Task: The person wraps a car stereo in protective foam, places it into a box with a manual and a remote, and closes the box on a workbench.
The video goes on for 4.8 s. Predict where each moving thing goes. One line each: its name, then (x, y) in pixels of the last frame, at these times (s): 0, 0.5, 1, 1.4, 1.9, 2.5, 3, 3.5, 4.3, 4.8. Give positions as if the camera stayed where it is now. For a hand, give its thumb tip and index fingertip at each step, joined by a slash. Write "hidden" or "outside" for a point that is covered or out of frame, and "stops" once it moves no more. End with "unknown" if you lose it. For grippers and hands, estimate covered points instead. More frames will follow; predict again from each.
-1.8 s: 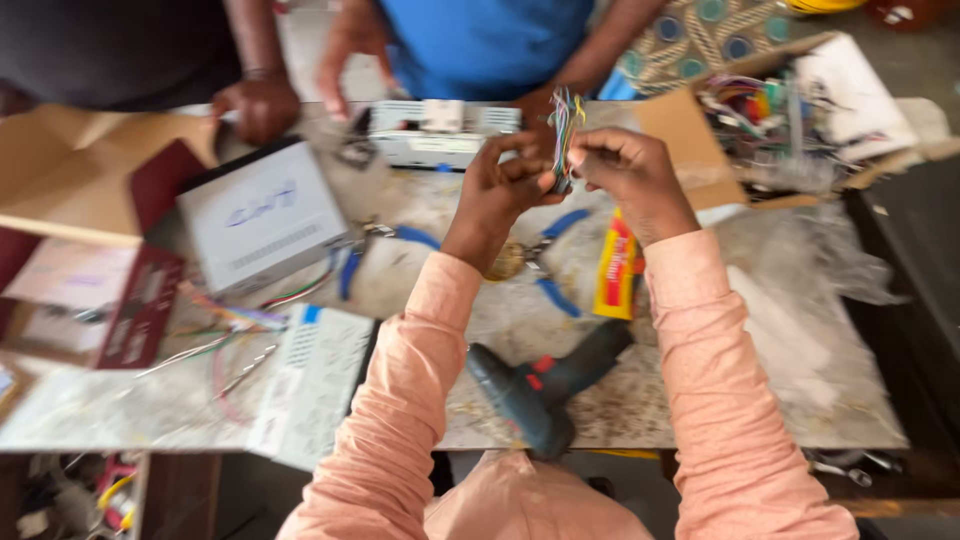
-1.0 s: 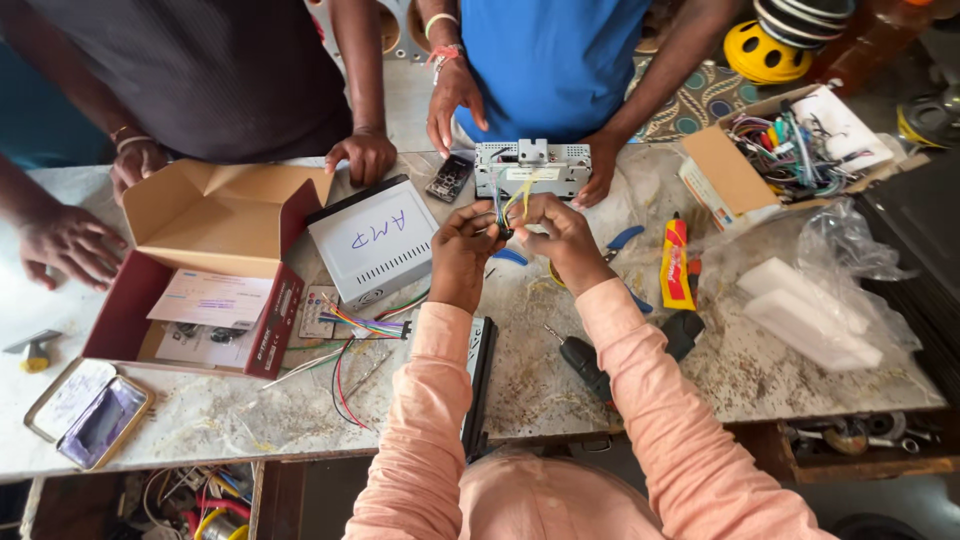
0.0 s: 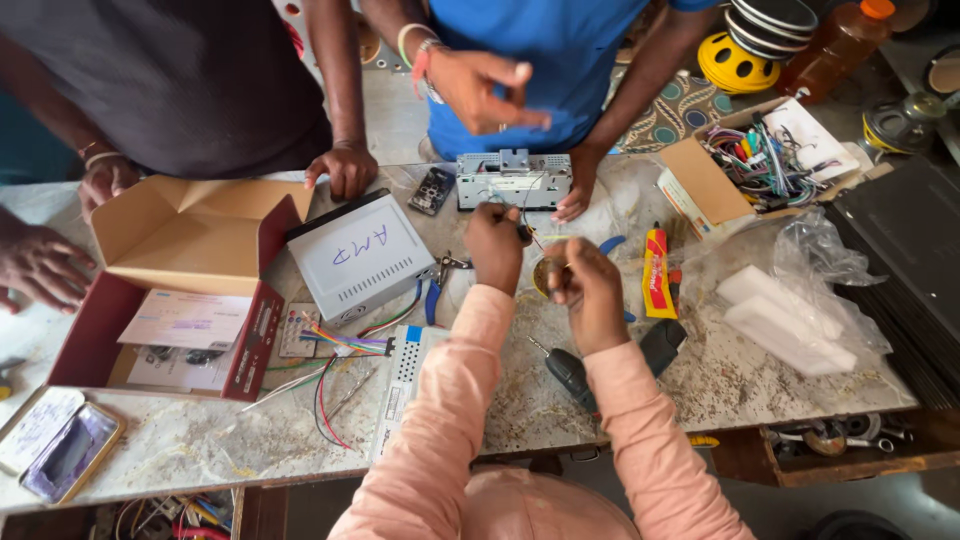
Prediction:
loose multicolored wire harness with black connector: (526, 235) (500, 236) (479, 233) (474, 223) (496, 204) (476, 234) (482, 271) (452, 239) (480, 219) (496, 217)
left hand: (513, 206)/(507, 213) (493, 218)/(489, 221) (450, 223)/(464, 225) (450, 211)/(457, 212) (506, 195)/(497, 190) (494, 231)/(488, 223) (475, 269)/(478, 263) (469, 230)/(466, 231) (499, 220)/(485, 217) (499, 223)/(486, 232)
right hand: (578, 250)/(557, 261) (617, 228)/(588, 230) (544, 216)/(534, 217) (526, 202)/(521, 211) (510, 228)/(516, 224) (545, 207)/(542, 203) (559, 181)/(550, 160) (526, 194)/(534, 169) (501, 203)/(513, 204) (504, 204)/(517, 205)

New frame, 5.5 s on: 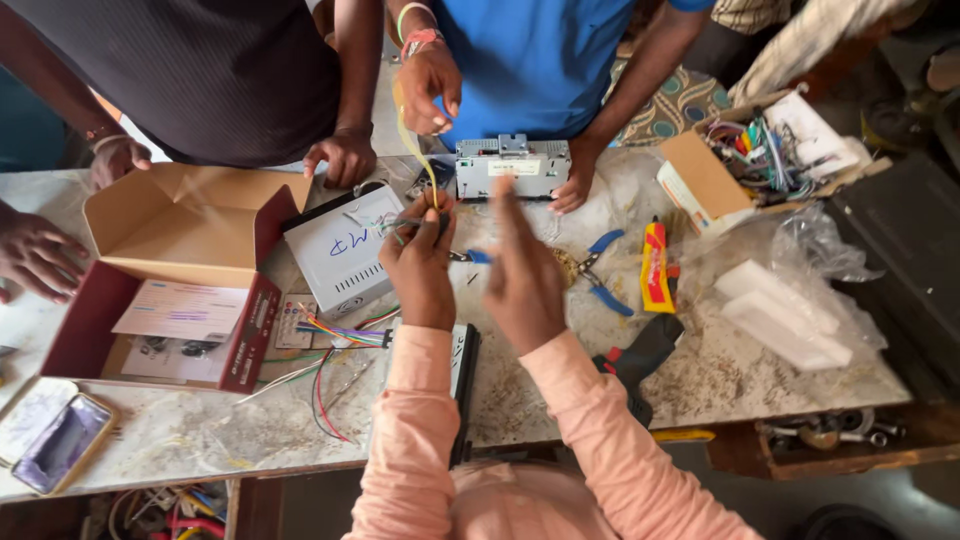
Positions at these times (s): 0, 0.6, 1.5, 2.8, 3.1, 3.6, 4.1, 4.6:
multicolored stereo lead wires: (345, 334) (345, 334) (345, 334) (345, 334) (345, 334) (280, 296) (280, 303) (253, 262)
left hand: (430, 213)/(436, 195) (443, 213)/(434, 209) (437, 224)/(429, 210) (541, 369)/(542, 348) (313, 446)/(310, 439) (295, 318)/(288, 306) (320, 304)/(292, 285) (296, 305)/(290, 299)
right hand: (502, 251)/(507, 179) (494, 239)/(505, 210) (491, 233)/(497, 170) (742, 154)/(754, 145) unknown

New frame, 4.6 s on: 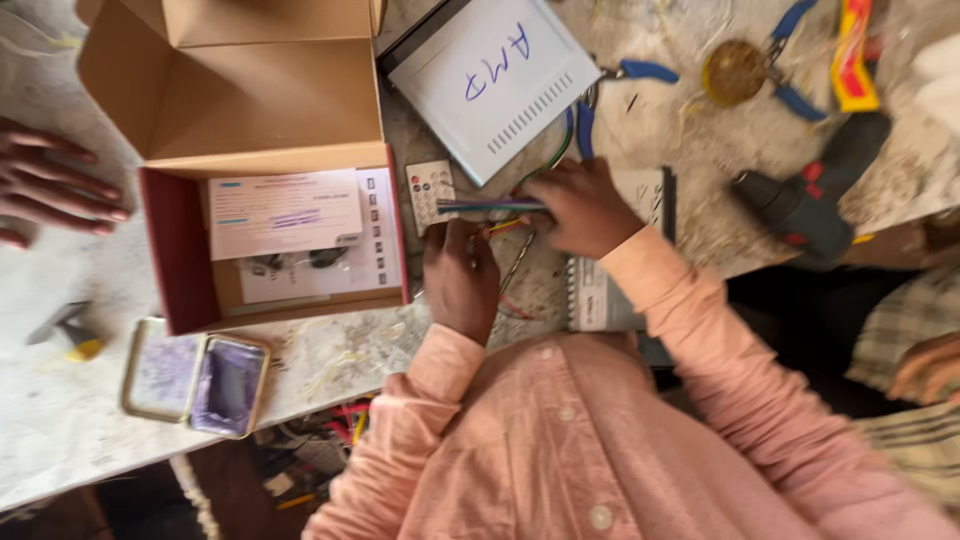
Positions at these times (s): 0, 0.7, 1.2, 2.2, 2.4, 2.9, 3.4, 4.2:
blue-handled wire cutters: (606, 84) (606, 84) (606, 84) (697, 87) (705, 133) (626, 128) (603, 137) (587, 106)
multicolored stereo lead wires: (495, 214) (516, 210) (521, 211) (547, 208) (551, 191) (542, 146) (518, 139) (511, 145)
left hand: (482, 234)/(477, 229) (518, 221)/(513, 216) (515, 220)/(518, 214) (595, 160)/(608, 153) (598, 127)/(613, 138) (596, 134)/(591, 119) (587, 138)/(582, 131) (577, 141)/(561, 158)
right hand: (531, 218)/(527, 200) (550, 202)/(541, 191) (549, 207)/(541, 196) (709, 111)/(731, 86) (703, 142)/(712, 122) (648, 172)/(646, 124) (641, 169)/(628, 141) (588, 130)/(592, 116)

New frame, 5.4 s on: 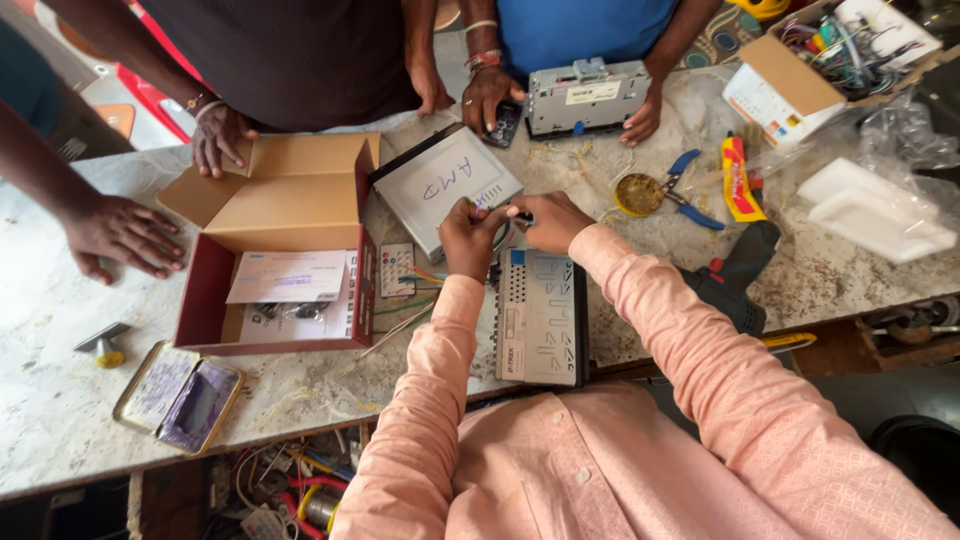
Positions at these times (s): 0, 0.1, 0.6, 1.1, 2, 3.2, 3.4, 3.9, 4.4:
blue-handled wire cutters: (521, 219) (521, 216) (505, 210) (510, 214) (531, 194) (515, 225) (510, 228) (515, 222) (523, 227)
multicolored stereo lead wires: (483, 225) (485, 224) (472, 219) (473, 227) (480, 243) (455, 279) (455, 282) (468, 268) (479, 251)
left hand: (511, 205)/(481, 224) (509, 202)/(479, 227) (467, 202)/(476, 206) (491, 211)/(490, 205) (492, 214)/(479, 234) (472, 283)/(479, 291) (473, 281)/(477, 292) (498, 283)/(504, 256) (503, 232)/(508, 224)
right hand: (527, 224)/(508, 209) (524, 223)/(510, 208) (525, 233)/(509, 199) (530, 234)/(513, 208) (531, 198)/(528, 194) (519, 242)/(512, 205) (519, 247)/(512, 210) (521, 245)/(525, 216) (548, 253)/(528, 217)

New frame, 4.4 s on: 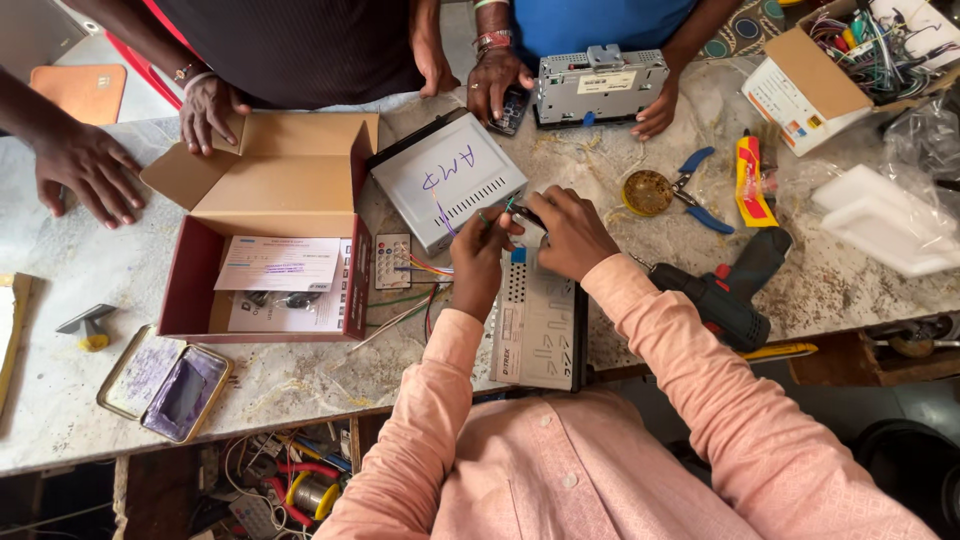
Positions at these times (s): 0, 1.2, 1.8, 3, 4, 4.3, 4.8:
blue-handled wire cutters: (526, 214) (537, 191) (519, 214) (529, 225) (529, 223) (562, 176) (621, 268)
multicolored stereo lead wires: (480, 237) (476, 232) (473, 232) (474, 234) (481, 237) (474, 250) (461, 259)
left hand: (505, 219)/(510, 211) (511, 207)/(488, 230) (506, 220)/(508, 203) (517, 227)/(509, 224) (511, 226)/(490, 240) (512, 230)/(496, 238) (364, 264)/(344, 245)
right hand: (551, 242)/(532, 204) (543, 210)/(534, 193) (542, 242)/(525, 206) (553, 251)/(536, 226) (530, 231)/(529, 230) (542, 186)/(539, 177) (613, 260)/(613, 235)

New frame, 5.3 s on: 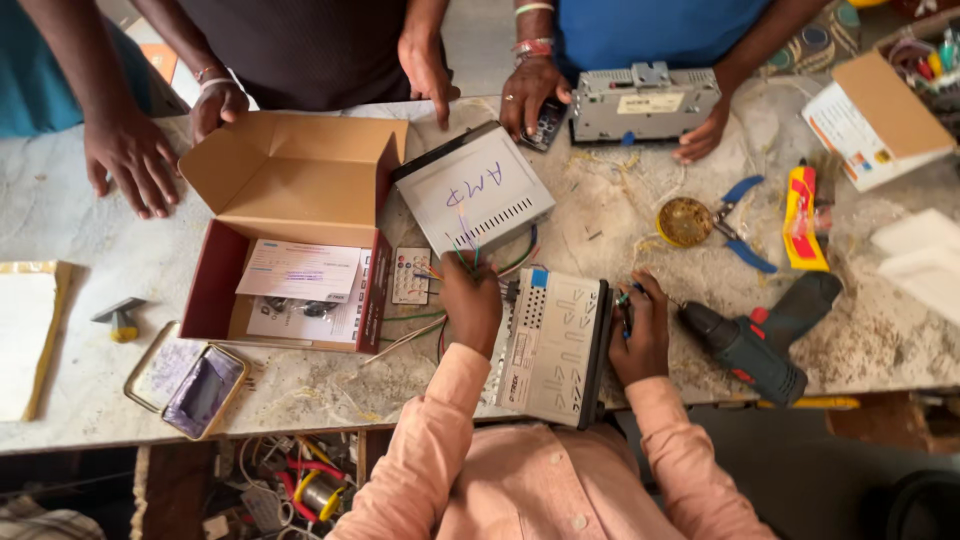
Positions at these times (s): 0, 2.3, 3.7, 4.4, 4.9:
blue-handled wire cutters: (626, 310) (578, 255) (547, 278) (547, 275) (542, 283)
silver car stereo with blue sticker and printed top: (550, 347) (559, 323) (548, 340) (556, 343) (549, 348)
multicolored stereo lead wires: (473, 266) (552, 212) (507, 261) (497, 270) (494, 278)
left hand: (486, 268)/(475, 262) (554, 213)/(558, 216) (512, 256)/(510, 255) (498, 254)/(501, 240) (508, 275)/(513, 267)
right hand: (624, 309)/(625, 287) (571, 294)/(571, 261) (538, 291)/(545, 268) (537, 299)/(541, 270) (541, 299)/(544, 272)

